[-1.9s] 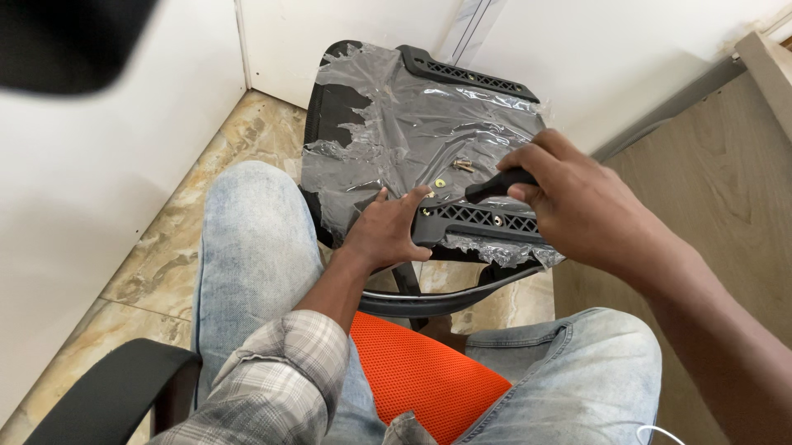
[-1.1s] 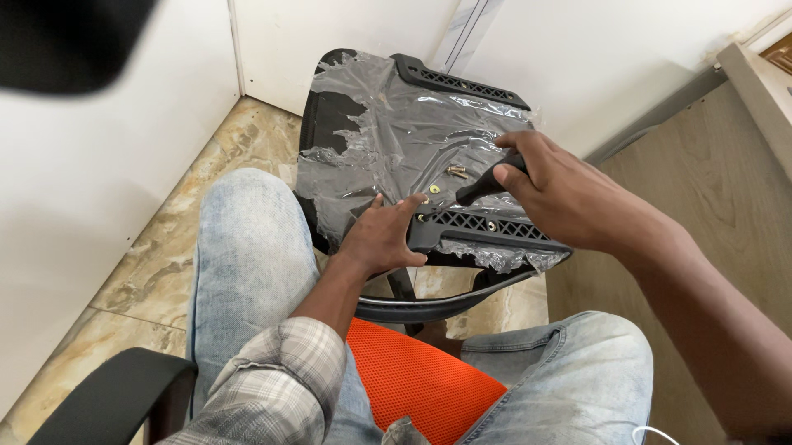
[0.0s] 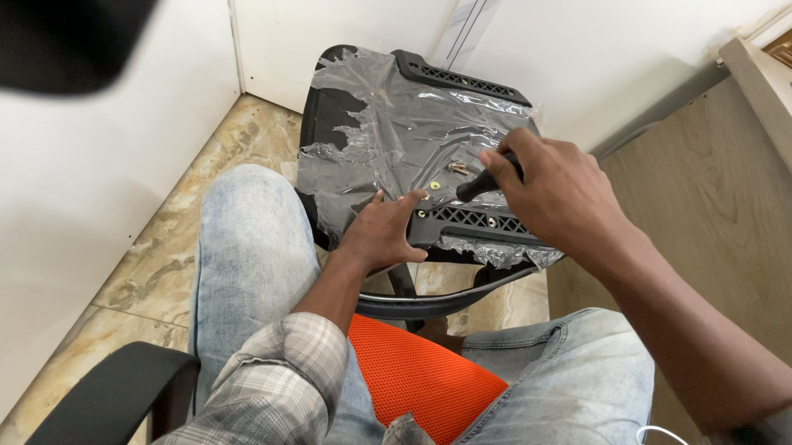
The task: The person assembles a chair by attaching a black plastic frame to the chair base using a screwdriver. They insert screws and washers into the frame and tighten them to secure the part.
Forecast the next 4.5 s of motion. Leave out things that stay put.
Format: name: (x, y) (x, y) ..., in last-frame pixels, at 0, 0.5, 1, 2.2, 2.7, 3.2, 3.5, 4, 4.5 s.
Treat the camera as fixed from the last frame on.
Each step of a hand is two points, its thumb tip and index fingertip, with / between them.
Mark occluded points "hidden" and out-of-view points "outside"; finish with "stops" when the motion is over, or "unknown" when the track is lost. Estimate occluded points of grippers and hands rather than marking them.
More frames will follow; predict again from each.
right hand: (505, 171)/(525, 184) (491, 160)/(512, 159) (488, 163)/(497, 131) (509, 165)/(512, 129) (501, 165)/(517, 139) (503, 159)/(514, 132) (495, 165)/(502, 164) (497, 153)/(508, 133) (518, 175)/(510, 149)

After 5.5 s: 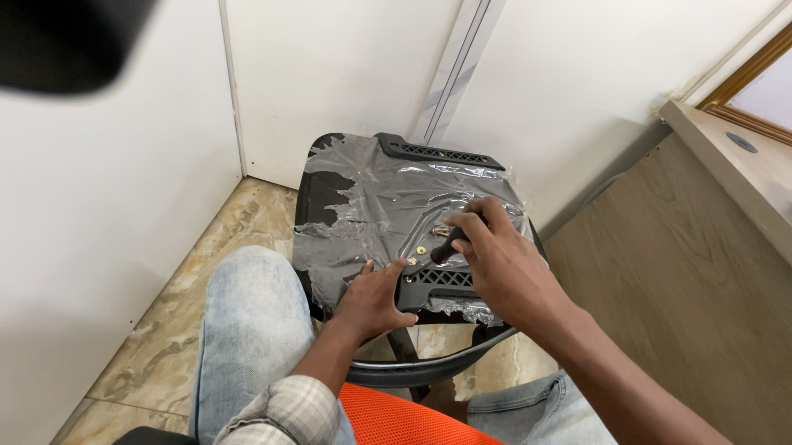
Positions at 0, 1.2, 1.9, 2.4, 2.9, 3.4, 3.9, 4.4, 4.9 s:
black-handled screwdriver: (447, 248) (436, 269) (404, 271) (405, 275) (411, 274) (416, 274) (401, 281) (412, 276) (504, 228)
right hand: (458, 245)/(455, 220) (462, 252)/(463, 240) (439, 249)/(446, 226) (448, 261)/(447, 246) (452, 245)/(488, 263) (462, 249)/(481, 259) (444, 251)/(461, 246) (449, 235)/(485, 258) (572, 215)/(556, 226)

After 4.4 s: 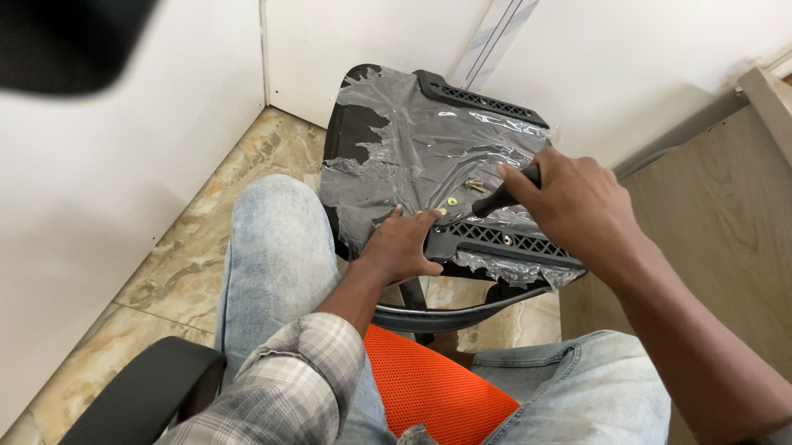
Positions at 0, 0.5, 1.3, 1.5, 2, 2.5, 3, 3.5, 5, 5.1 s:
black-handled screwdriver: (491, 201) (582, 171) (532, 186) (523, 195) (510, 205) stops
long brass screw: (475, 183) (475, 183) (475, 183) (475, 183) (475, 183) (476, 188) hidden hidden (554, 267) (569, 270)
left hand: (439, 272)/(436, 213) (458, 267)/(432, 212) (443, 271)/(442, 208) (442, 274)/(443, 208) (445, 221)/(435, 206) (448, 246)/(434, 208) (480, 249)/(473, 216) (502, 265)/(489, 223) (482, 278)/(483, 228) (483, 278)/(484, 228)
right hand: (503, 176)/(537, 206) (642, 168)/(618, 181) (548, 203)/(566, 197) (530, 221)/(546, 209) (506, 209)/(509, 200) (487, 194)/(486, 188) (611, 244)/(611, 234) (568, 252)/(567, 272) (565, 264)/(564, 260) (578, 264)/(578, 261)

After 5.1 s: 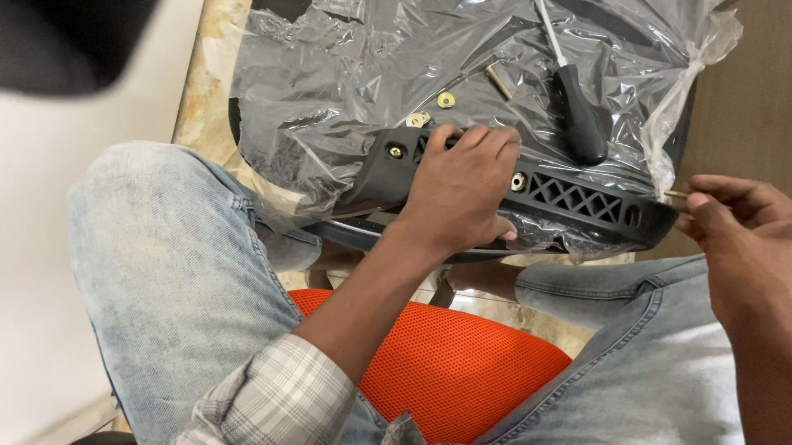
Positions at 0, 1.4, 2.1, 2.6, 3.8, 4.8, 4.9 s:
black plastic armrest frame: (515, 189) (532, 182) (532, 186) (535, 190) (532, 199) stops
long brass screw: (677, 195) (675, 216) hidden hidden hidden hidden hidden
left hand: (510, 235)/(514, 150) (542, 202)/(530, 140) (547, 210)/(533, 148) (468, 204)/(445, 133) (429, 220)/(411, 148) stops
right hand: (698, 194)/(699, 185) (686, 224)/(689, 207) (667, 216)/(669, 202) (659, 193)/(676, 211) (663, 225)/(662, 214) (668, 230)/(666, 215) (666, 223)/(668, 212)

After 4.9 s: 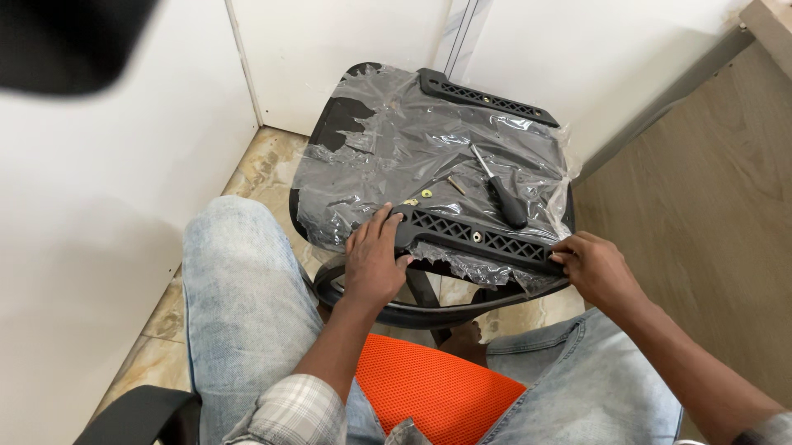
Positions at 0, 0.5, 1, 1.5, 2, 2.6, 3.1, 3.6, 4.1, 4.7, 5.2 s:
right hand: (555, 254)/(557, 250) (546, 251)/(558, 264) (552, 255)/(556, 247) (550, 256)/(556, 255) (581, 219)/(552, 234) (572, 227)/(577, 242) (552, 256)/(560, 258) (558, 232)/(574, 269) (553, 249)/(558, 253) (533, 220)/(547, 225) (446, 188)/(444, 177)

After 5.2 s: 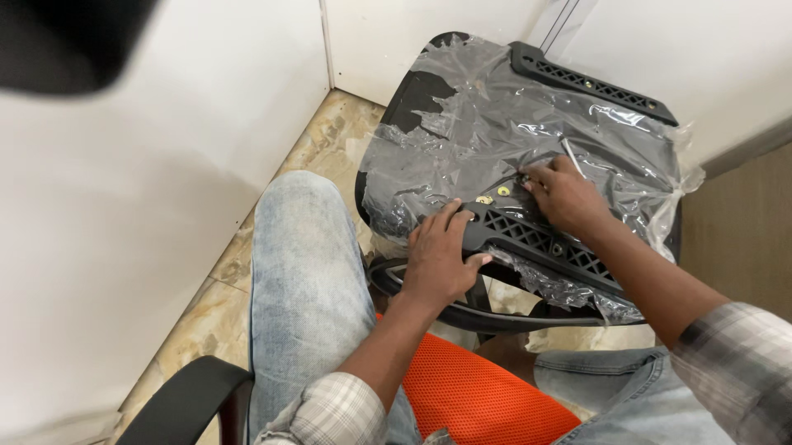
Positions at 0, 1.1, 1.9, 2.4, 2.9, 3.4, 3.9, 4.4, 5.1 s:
long brass screw: (526, 182) (582, 246) (566, 240) (561, 235) (561, 234) (561, 234) (565, 236) hidden hidden
left hand: (487, 258)/(468, 210) (533, 276)/(539, 210) (527, 263)/(541, 219) (531, 261)/(545, 220) (540, 277)/(545, 225) stops
right hand: (530, 186)/(528, 172) (602, 244)/(598, 239) (577, 249)/(579, 238) (572, 239)/(569, 228) (566, 239)/(564, 233) (567, 234)/(571, 230) (572, 231)/(575, 216) (560, 229)/(578, 237) (563, 235)/(581, 241)

